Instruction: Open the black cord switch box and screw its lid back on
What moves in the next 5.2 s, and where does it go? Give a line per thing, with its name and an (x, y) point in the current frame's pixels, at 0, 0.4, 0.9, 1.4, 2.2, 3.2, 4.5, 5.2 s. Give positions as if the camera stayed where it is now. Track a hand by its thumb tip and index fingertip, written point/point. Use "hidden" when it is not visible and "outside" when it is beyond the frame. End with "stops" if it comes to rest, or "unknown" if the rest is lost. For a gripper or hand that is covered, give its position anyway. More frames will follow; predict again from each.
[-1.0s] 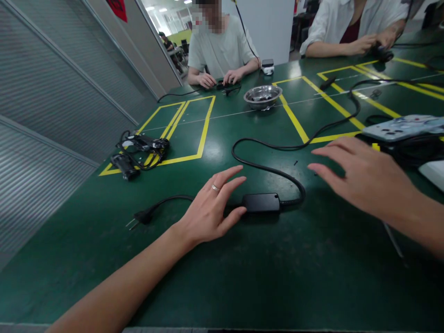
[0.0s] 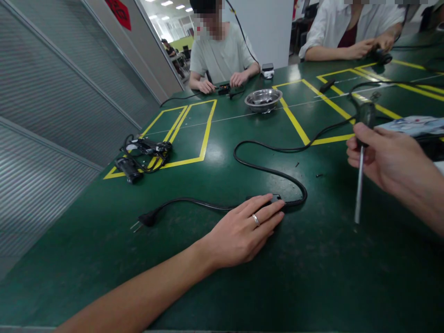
long screwdriver with dark green handle: (363, 144) (386, 130) (379, 137) (371, 147) (361, 150) (363, 151) (369, 156) (363, 153)
small black screw: (297, 165) (297, 165) (294, 168) (282, 192) (281, 193) (280, 196) (280, 196) hidden
right hand: (353, 130)/(356, 136) (404, 122)/(433, 102) (395, 125)/(412, 109) (381, 130)/(381, 128) (368, 135)/(368, 130) (364, 135)/(368, 133) (373, 130)/(372, 136) (391, 131)/(376, 123)

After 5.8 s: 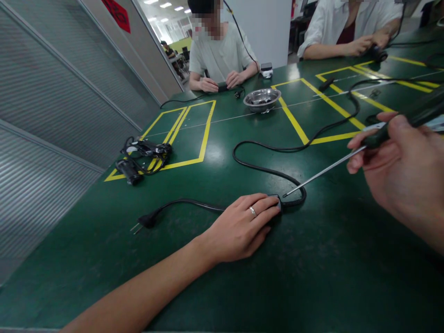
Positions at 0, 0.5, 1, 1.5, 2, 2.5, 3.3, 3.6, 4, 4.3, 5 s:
long screwdriver with dark green handle: (367, 146) (400, 138) (394, 138) (322, 169) (322, 166) (316, 170) (326, 165) (325, 166) (326, 166) (327, 166) (325, 178)
small black screw: hidden (315, 177) (291, 184) (246, 213) (248, 208) (245, 210) hidden hidden hidden hidden hidden
left hand: (268, 228)/(283, 211) (268, 229)/(282, 211) (239, 206)/(247, 194) (235, 201)/(245, 194) (235, 203)/(245, 197) (237, 206)/(246, 200) (245, 216)/(248, 212) (242, 215)/(247, 211) (244, 212)/(250, 209) (244, 220)/(253, 205) (251, 221)/(257, 197)
right hand: (390, 121)/(382, 113) (443, 106)/outside outside/(424, 104) (343, 152)/(326, 158) (342, 148)/(323, 154) (335, 154)/(319, 156) (347, 147)/(330, 152) (345, 147)/(328, 153) (347, 147)/(330, 152) (349, 147)/(331, 152) (328, 176)/(329, 167)

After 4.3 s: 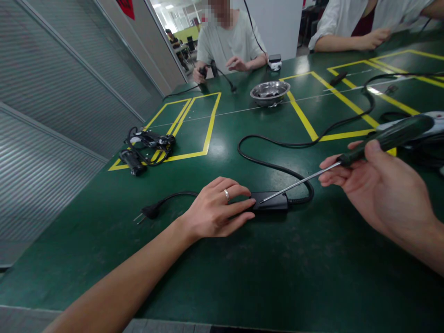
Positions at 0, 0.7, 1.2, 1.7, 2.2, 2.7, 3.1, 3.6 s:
black cord switch box: (269, 202) (269, 201) (269, 201) (269, 201) (269, 201) (269, 201) (269, 202) (230, 194)
long screwdriver with dark green handle: (342, 163) (341, 174) (339, 170) (340, 173) (340, 173) (344, 158) (357, 183) (360, 192)
left hand: (249, 215)/(259, 200) (256, 217)/(263, 193) (256, 217)/(263, 193) (256, 217)/(263, 193) (256, 217)/(264, 193) (255, 217)/(263, 193) (270, 224)/(274, 189) (226, 209)/(237, 184)
right hand: (370, 142)/(348, 147) (346, 173)/(347, 164) (354, 166)/(345, 143) (348, 164)/(342, 159) (344, 162)/(336, 165) (354, 148)/(347, 143) (333, 156)/(334, 159) (335, 165)/(344, 166)

